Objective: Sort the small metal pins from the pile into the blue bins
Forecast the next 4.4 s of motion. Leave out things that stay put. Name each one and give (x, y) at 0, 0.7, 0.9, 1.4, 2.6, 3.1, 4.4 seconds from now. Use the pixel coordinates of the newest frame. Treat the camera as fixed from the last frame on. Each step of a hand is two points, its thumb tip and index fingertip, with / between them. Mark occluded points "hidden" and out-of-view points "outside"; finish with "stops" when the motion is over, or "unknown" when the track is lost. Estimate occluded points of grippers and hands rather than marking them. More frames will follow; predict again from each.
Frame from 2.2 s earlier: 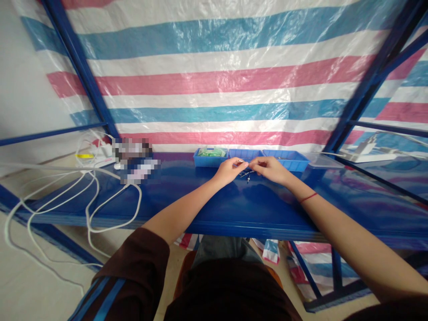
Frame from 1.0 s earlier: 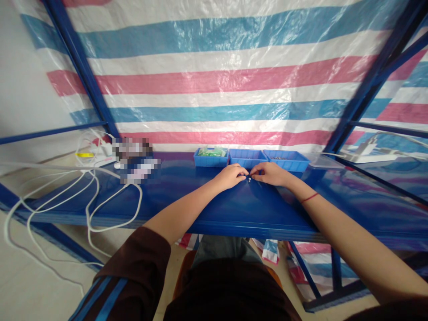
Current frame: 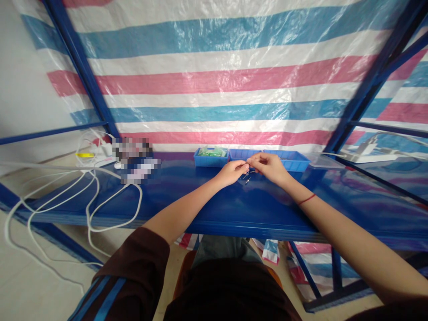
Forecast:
small metal pin: (247, 162) (248, 161) (261, 153) hidden hidden hidden hidden
small metal pin: hidden hidden hidden hidden (247, 163) (248, 162) (277, 155)
left hand: (249, 166)/(251, 167) (247, 162)/(245, 162) (247, 166)/(246, 162) (249, 181)/(250, 178) (245, 163)/(247, 168) (248, 166)/(249, 166) (245, 179)/(241, 171)
right hand: (247, 161)/(249, 163) (249, 162)/(249, 167) (262, 154)/(262, 161) (262, 160)/(263, 165) (250, 165)/(247, 164) (248, 164)/(247, 163) (275, 155)/(277, 158)

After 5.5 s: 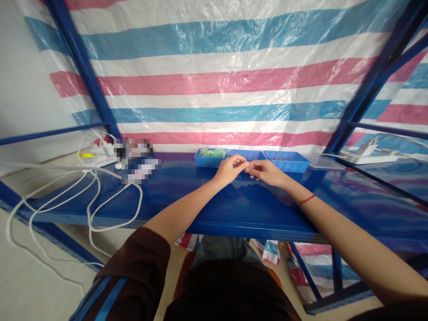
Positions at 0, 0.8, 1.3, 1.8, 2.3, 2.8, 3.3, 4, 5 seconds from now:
small metal pin: (247, 165) (249, 161) (287, 149) hidden hidden hidden hidden hidden hidden
small metal pin: hidden hidden hidden (247, 169) (248, 165) (247, 165) (249, 162) (281, 151) hidden
left hand: (248, 164)/(246, 164) (245, 163)/(246, 163) (240, 175)/(241, 173) (240, 174)/(241, 176) (247, 167)/(246, 167) (249, 171)/(250, 172) (248, 166)/(246, 165) (237, 175)/(238, 177) (240, 175)/(243, 178)
right hand: (244, 171)/(246, 174) (251, 160)/(251, 164) (288, 149)/(290, 153) (251, 171)/(250, 173) (249, 166)/(247, 168) (248, 165)/(247, 166) (252, 163)/(251, 164) (282, 152)/(281, 154) (254, 176)/(252, 177)

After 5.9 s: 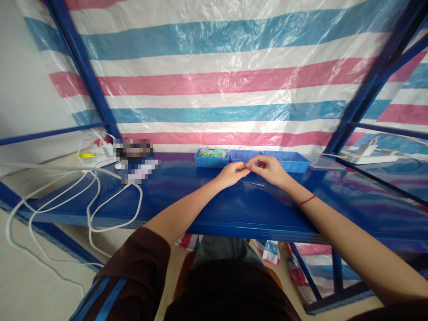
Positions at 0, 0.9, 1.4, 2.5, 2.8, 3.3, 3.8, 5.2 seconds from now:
small metal pin: (247, 166) (272, 150) hidden hidden hidden hidden hidden hidden
small metal pin: hidden (253, 189) (253, 189) (245, 181) (247, 178) (248, 165) (246, 166) (285, 149)
left hand: (249, 170)/(249, 172) (249, 167)/(247, 165) (248, 169)/(248, 169) (241, 173)/(248, 172) (242, 173)/(247, 172) (252, 171)/(252, 172) (251, 171)/(250, 172) (250, 164)/(248, 166)
right hand: (247, 165)/(248, 167) (270, 154)/(273, 160) (257, 170)/(259, 172) (250, 185)/(251, 188) (253, 184)/(253, 186) (249, 164)/(250, 167) (246, 166)/(247, 167) (284, 149)/(280, 152)

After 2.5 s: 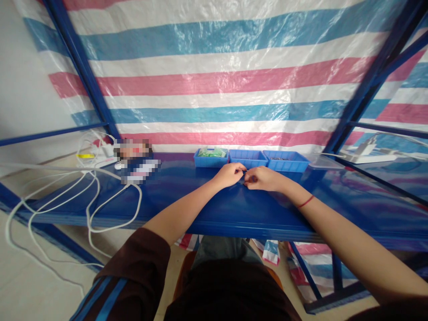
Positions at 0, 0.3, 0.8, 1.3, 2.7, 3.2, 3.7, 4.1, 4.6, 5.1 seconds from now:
small metal pin: (245, 181) (247, 178) (248, 165) (245, 165) (285, 149) hidden hidden hidden hidden hidden
small metal pin: (261, 176) (261, 176) (261, 176) (261, 176) (261, 176) (260, 174) (249, 169) (248, 163) stops
left hand: (241, 173)/(247, 172) (241, 172)/(247, 172) (252, 171)/(252, 172) (250, 171)/(250, 172) (250, 164)/(248, 165) (249, 168)/(249, 168) (249, 172)/(249, 173) (246, 164)/(248, 166) (254, 168)/(256, 170) (247, 162)/(247, 162)
right hand: (249, 185)/(250, 187) (252, 184)/(253, 186) (248, 164)/(250, 167) (245, 166)/(247, 167) (284, 149)/(279, 152) (259, 172)/(264, 173) (253, 174)/(248, 173) (249, 166)/(251, 163) (249, 162)/(253, 166) (251, 161)/(248, 163)

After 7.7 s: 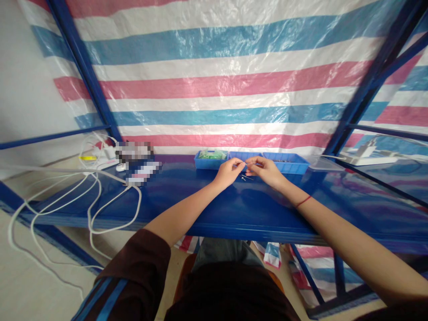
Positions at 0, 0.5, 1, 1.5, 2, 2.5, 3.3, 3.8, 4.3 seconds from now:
small metal pin: (243, 178) (243, 178) (243, 178) (244, 178) (244, 178) (245, 167) (247, 163) (253, 158) hidden
left hand: (244, 164)/(244, 166) (245, 162)/(244, 164) (245, 164)/(247, 164) (246, 180)/(247, 177) (245, 179)/(245, 182) (245, 166)/(243, 169) (245, 162)/(246, 161) (249, 168)/(250, 170) (246, 179)/(250, 176)
right hand: (245, 165)/(246, 164) (243, 167)/(244, 172) (247, 162)/(250, 163) (283, 151)/(282, 148) (264, 160)/(261, 158) (246, 170)/(247, 170) (247, 165)/(247, 168) (253, 157)/(258, 162) (287, 156)/(287, 150)

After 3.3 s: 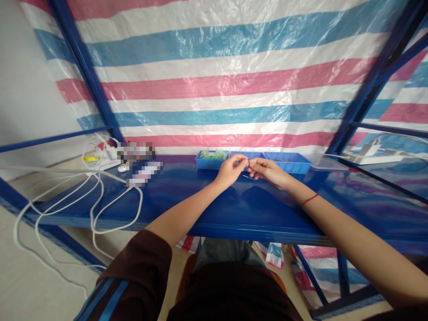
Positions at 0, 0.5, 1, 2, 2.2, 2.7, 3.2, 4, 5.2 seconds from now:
blue bin with green contents: (213, 160) (213, 160) (213, 160) (213, 160) (213, 160) (213, 160) (213, 160) (213, 160) (211, 172)
small metal pin: (247, 177) (247, 177) (251, 178) (251, 166) (251, 166) (249, 163) (267, 151) hidden hidden
left hand: (247, 162)/(248, 161) (251, 167)/(252, 170) (247, 178)/(252, 176) (252, 168)/(252, 170) (254, 169)/(254, 171) (248, 166)/(247, 165) (251, 168)/(249, 167) (258, 184)/(258, 169) (223, 183)/(224, 160)
right hand: (249, 165)/(248, 168) (255, 156)/(260, 162) (290, 155)/(290, 150) (250, 166)/(251, 168) (250, 167)/(252, 168) (250, 165)/(248, 164) (265, 154)/(267, 160) (242, 183)/(240, 187) (233, 188)/(236, 170)

